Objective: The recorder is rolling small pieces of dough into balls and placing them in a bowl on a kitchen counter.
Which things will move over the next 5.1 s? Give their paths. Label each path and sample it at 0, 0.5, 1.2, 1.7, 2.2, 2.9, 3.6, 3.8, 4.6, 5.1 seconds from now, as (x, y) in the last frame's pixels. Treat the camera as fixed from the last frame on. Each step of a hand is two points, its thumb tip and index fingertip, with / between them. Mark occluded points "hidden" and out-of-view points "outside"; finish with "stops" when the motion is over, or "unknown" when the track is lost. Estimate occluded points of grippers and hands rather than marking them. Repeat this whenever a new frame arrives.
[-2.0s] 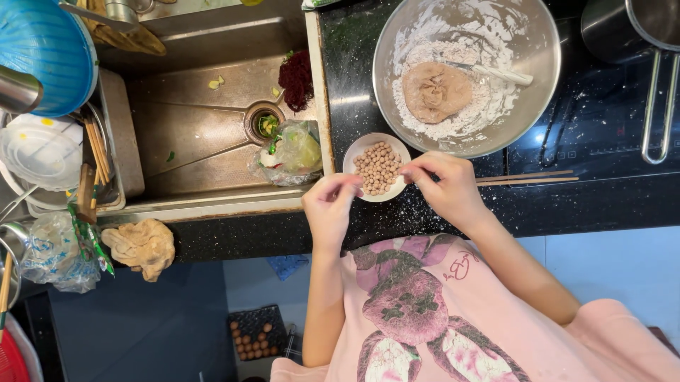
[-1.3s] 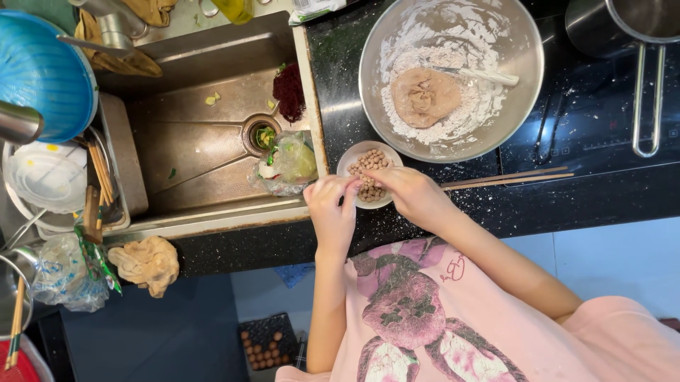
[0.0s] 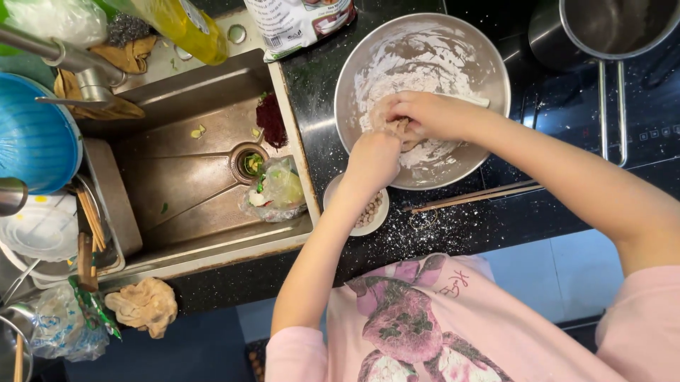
small piece of tan dough: hidden hidden (390, 116) (396, 84) (394, 201) (391, 255) (393, 253) (383, 245) (387, 267) (426, 203)
left hand: (387, 157)/(386, 155) (387, 159)/(392, 154) (382, 157)/(388, 145) (389, 155)/(394, 122) (402, 208)/(396, 182) (342, 231)/(360, 219) (385, 257)/(391, 255) (362, 249)/(375, 250) (386, 266)/(387, 265) (347, 269)/(346, 266)
right hand: (408, 130)/(386, 116) (401, 131)/(394, 117) (397, 121)/(394, 117) (397, 86)/(393, 83) (404, 209)/(406, 182) (395, 241)/(378, 220) (395, 253)/(391, 246) (406, 241)/(395, 233) (395, 272)/(386, 251) (425, 216)/(420, 209)

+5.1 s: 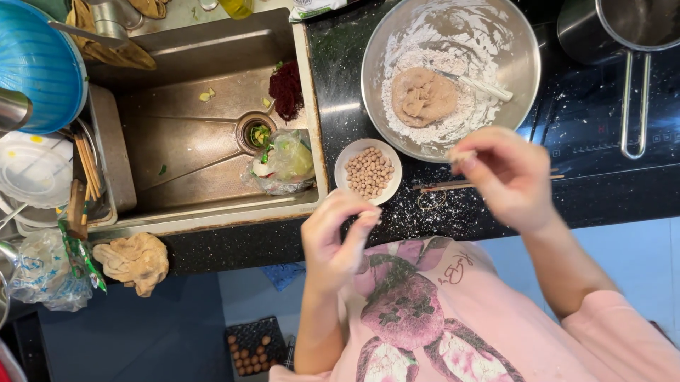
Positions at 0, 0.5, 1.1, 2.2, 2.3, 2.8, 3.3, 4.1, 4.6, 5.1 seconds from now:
small piece of tan dough: (460, 157) (408, 204) (406, 201) hidden hidden hidden hidden hidden hidden hidden
left hand: (374, 214)/(371, 212) (387, 216)/(414, 203) (396, 196)/(396, 187) (356, 161)/(349, 105) (346, 166)/(336, 100) (434, 226)/(421, 146) (332, 144)/(311, 78) (385, 183)/(382, 113) (417, 196)/(396, 127) (451, 198)/(462, 177)
right hand: (457, 171)/(453, 163) (411, 206)/(403, 190) (417, 211)/(401, 198) (398, 229)/(395, 168) (395, 259)/(385, 180) (499, 159)/(510, 68) (438, 265)/(392, 155) (451, 161)/(427, 84) (483, 110)/(444, 46) (483, 91)/(412, 71)

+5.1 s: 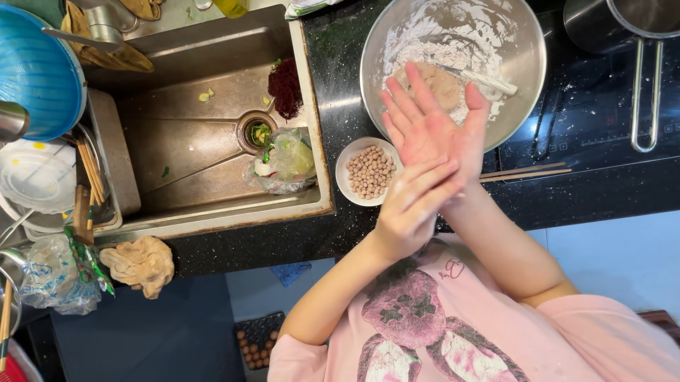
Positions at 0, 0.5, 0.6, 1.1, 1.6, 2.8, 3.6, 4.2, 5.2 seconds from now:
small piece of tan dough: hidden (397, 167) (399, 173) (338, 169) (330, 172) (363, 179) (349, 172) (351, 164) (395, 182)
left hand: (449, 195)/(459, 174) (391, 171)/(387, 164) (394, 173)/(390, 166) (355, 161)/(350, 164) (343, 164)/(339, 164) (369, 177)/(369, 181) (351, 169)/(356, 175) (354, 167)/(353, 156) (391, 187)/(389, 184)
right hand: (479, 84)/(407, 66) (411, 181)/(407, 157) (407, 175)/(407, 161) (444, 135)/(443, 137) (456, 126)/(451, 122) (421, 155)/(420, 164) (393, 165)/(383, 141) (381, 169)/(377, 149) (407, 183)/(408, 179)

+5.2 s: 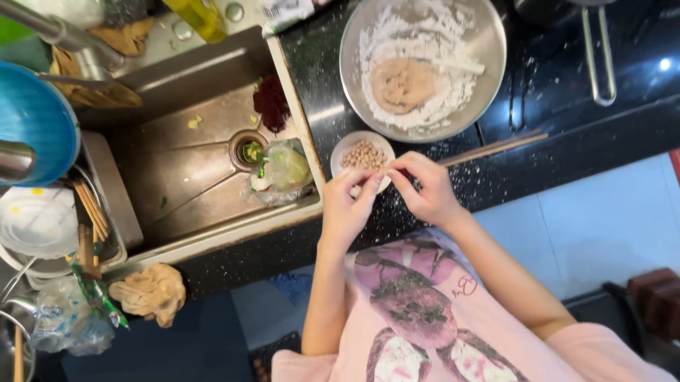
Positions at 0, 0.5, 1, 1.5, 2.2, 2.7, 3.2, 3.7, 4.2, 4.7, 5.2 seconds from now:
small piece of tan dough: (380, 173) (346, 167) (343, 168) (356, 175) (334, 167) (335, 165) (343, 158) (349, 164) (351, 168) (340, 170) (331, 173)
left hand: (377, 179)/(375, 176) (346, 166)/(348, 165) (346, 170)/(344, 167) (358, 175)/(360, 176) (331, 168)/(333, 167) (336, 169)/(335, 162) (344, 161)/(345, 158) (351, 163)/(353, 159) (353, 169)/(351, 166) (343, 173)/(341, 170) (335, 172)/(333, 171)
right hand: (392, 172)/(392, 168) (405, 163)/(397, 155) (374, 174)/(381, 167) (365, 181)/(363, 169) (368, 158)/(361, 145) (363, 164)/(356, 149) (357, 164)/(355, 149) (362, 170)/(361, 162) (363, 169)/(363, 165) (380, 157)/(375, 148) (379, 161)/(375, 158)

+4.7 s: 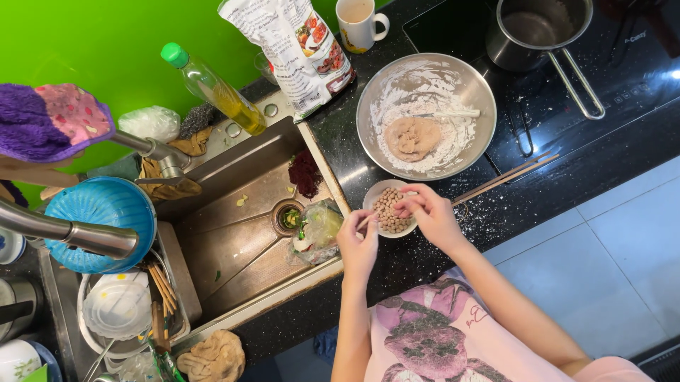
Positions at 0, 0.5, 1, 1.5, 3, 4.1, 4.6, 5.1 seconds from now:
small piece of tan dough: (372, 216) (364, 220) (378, 217) (355, 218) (359, 218) (377, 222) (362, 218) (366, 217)
left hand: (375, 218)/(373, 216) (368, 218)/(366, 217) (376, 220)/(374, 217) (356, 217)/(357, 215) (361, 218)/(362, 218) (376, 222)/(380, 223) (363, 217)/(364, 217) (366, 217)/(365, 215)
right hand: (407, 201)/(401, 193) (406, 205)/(402, 203) (385, 226)/(379, 203) (398, 208)/(397, 205) (398, 210)/(408, 205) (383, 226)/(382, 218) (404, 205)/(402, 204) (396, 213)/(398, 205)

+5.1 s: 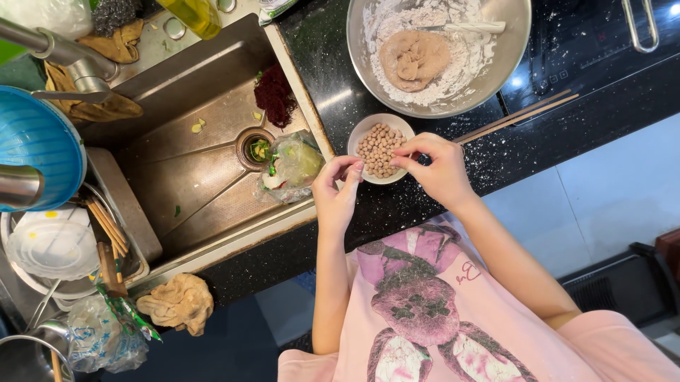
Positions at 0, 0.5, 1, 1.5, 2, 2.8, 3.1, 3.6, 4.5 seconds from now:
small piece of tan dough: (359, 163) (369, 173) (351, 166) (358, 166) (374, 173) (354, 161) (359, 161) (376, 171) (358, 163)
left hand: (360, 164)/(357, 161) (368, 170)/(367, 166) (355, 165)/(356, 165) (358, 167)/(357, 164) (372, 172)/(373, 172) (356, 166)/(355, 161) (359, 166)/(360, 161) (375, 172)/(378, 171) (358, 167)/(358, 161)
right hand: (395, 161)/(398, 151) (377, 183)/(369, 154) (403, 148)/(403, 155) (392, 163)/(390, 160) (382, 183)/(376, 166) (391, 154)/(386, 145) (384, 162)/(374, 146) (384, 174)/(384, 168) (392, 167)/(394, 162)

